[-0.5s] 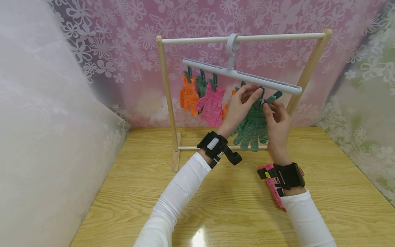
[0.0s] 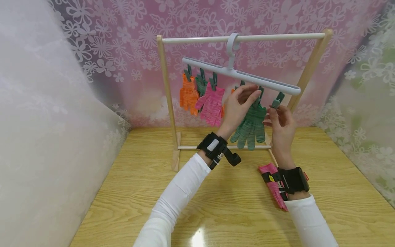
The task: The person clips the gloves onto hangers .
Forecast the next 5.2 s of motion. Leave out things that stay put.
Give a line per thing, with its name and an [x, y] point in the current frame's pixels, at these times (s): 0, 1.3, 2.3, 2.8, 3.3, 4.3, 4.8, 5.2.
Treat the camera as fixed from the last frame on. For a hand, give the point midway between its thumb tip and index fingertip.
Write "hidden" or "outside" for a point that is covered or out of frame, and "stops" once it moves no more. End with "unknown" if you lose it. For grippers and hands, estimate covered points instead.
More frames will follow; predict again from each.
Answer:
pink knit glove: [274, 186] [274, 186] [274, 186] [274, 186] [278, 187] [273, 187] [269, 184] [267, 181]
left hand: [260, 91] [284, 100] [279, 103] [280, 100] [280, 99] [279, 100] stops
right hand: [273, 108] [284, 126] [275, 167] [272, 169] [272, 169] [265, 170] [262, 165] [261, 161]

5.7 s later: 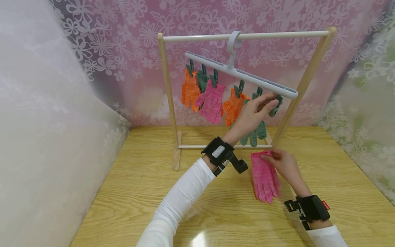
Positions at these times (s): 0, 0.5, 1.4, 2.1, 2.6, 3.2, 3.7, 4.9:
pink knit glove: [265, 176] [265, 164] [266, 145] [265, 137] [267, 135] [267, 135] [268, 132] [274, 126]
left hand: [279, 100] [279, 100] [281, 98] [281, 98] [282, 98] [280, 99] [278, 100] [259, 109]
right hand: [265, 154] [269, 146] [277, 129] [277, 119] [280, 116] [281, 114] [279, 118] [285, 130]

